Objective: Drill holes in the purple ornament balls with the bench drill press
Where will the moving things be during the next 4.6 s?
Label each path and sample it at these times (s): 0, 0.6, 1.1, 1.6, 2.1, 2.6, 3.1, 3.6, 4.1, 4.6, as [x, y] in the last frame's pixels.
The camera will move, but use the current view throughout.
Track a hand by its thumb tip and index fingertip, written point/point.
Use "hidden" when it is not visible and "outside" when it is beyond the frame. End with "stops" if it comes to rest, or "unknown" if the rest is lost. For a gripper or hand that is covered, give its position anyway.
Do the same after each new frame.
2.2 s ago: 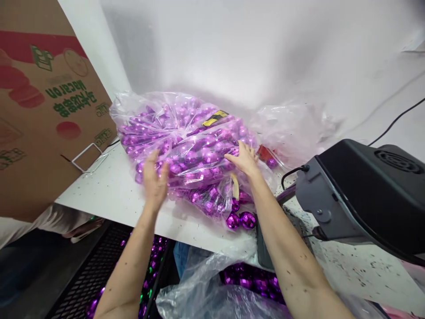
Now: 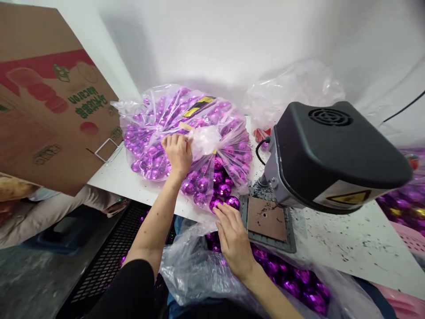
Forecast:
red drill press lever: hidden hidden hidden [412, 161] [412, 161] [412, 161] [412, 161] [412, 161] [412, 161] [403, 162]
purple ornament ball: [232, 205] [232, 205] [232, 205] [233, 208] [250, 211] [206, 131] [256, 213] [257, 211] [265, 213] [265, 212]
left hand: [191, 140]/[190, 143] [214, 185]/[230, 174] [194, 166]/[186, 155] [236, 215]/[239, 200] [263, 224]/[255, 196] [215, 133]/[206, 124] [258, 206]/[259, 202] [266, 214]/[262, 200] [272, 220]/[269, 204] [274, 222]/[270, 202]
right hand: [219, 224]/[211, 206] [220, 245]/[210, 236] [228, 258]/[217, 248] [255, 275]/[243, 258] [282, 256]/[270, 242] [259, 266]/[250, 251] [287, 260]/[276, 247] [296, 253]/[285, 243] [307, 254]/[294, 244] outside/[396, 138]

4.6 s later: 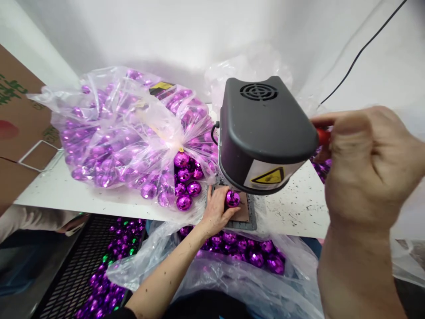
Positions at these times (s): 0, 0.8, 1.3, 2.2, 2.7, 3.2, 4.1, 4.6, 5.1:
red drill press lever: [323, 136] [313, 228] [307, 227] hidden hidden hidden [335, 134] [310, 226] [302, 225]
purple ornament ball: [194, 189] [194, 189] [194, 189] [194, 189] [195, 188] [218, 201] [232, 200] stops
left hand: [237, 206]/[233, 188] [236, 206]/[235, 190] [239, 208]/[234, 190] [237, 210]/[232, 192] [198, 199]/[202, 185] [218, 197]/[220, 193] [237, 206]/[234, 193] [237, 206]/[237, 190] [237, 206]/[235, 189]
right hand: [348, 120]/[314, 113] [288, 203]/[283, 204] [282, 204]/[278, 207] unknown

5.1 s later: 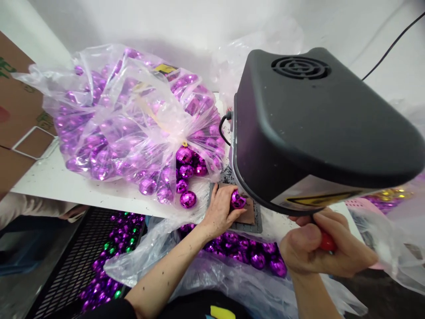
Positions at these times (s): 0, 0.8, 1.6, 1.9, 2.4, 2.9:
red drill press lever: [325, 241] hidden [401, 206] [401, 198] [396, 200] [330, 238]
purple ornament ball: [188, 199] [188, 199] [207, 196] [230, 195] [239, 200] [238, 199]
left hand: [242, 207]/[241, 189] [242, 207]/[240, 189] [210, 202]/[207, 186] [234, 199]/[233, 189] [243, 206]/[239, 190] [242, 207]/[242, 189]

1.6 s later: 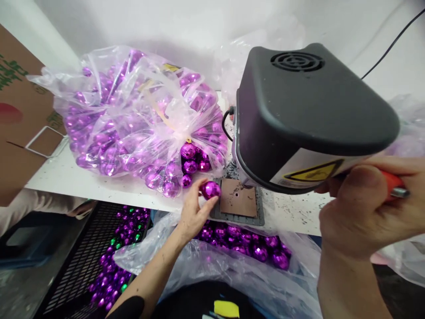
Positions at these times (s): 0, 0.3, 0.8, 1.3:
red drill press lever: [390, 186] [390, 179] [386, 181] [328, 223]
purple ornament ball: [211, 190] [233, 189] [242, 193] [241, 193]
left hand: [214, 196]/[211, 180] [237, 193]/[236, 184] [245, 200]/[241, 184] [244, 201]/[244, 184]
right hand: [359, 169]/[337, 167] [349, 159]/[336, 163] [343, 161]/[333, 164] [296, 207]/[299, 203]

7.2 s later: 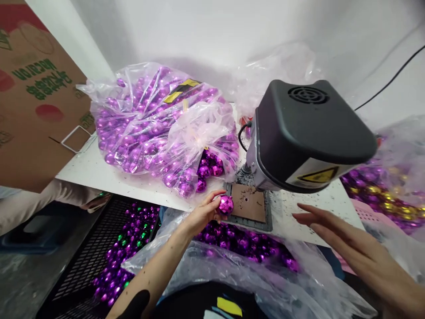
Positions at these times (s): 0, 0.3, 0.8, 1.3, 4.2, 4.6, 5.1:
red drill press lever: [378, 141] [378, 141] [378, 141] [363, 140] [392, 165] [378, 144] [381, 142]
purple ornament ball: [225, 205] [227, 201] [248, 197] [250, 197] hidden hidden hidden
purple ornament ball: hidden hidden hidden hidden [236, 190] [247, 196] [251, 198]
left hand: [222, 199]/[227, 194] [235, 206]/[230, 192] [254, 204]/[249, 191] [256, 203]/[251, 192] [239, 191]/[236, 179] [251, 199]/[249, 189] [257, 205]/[255, 193]

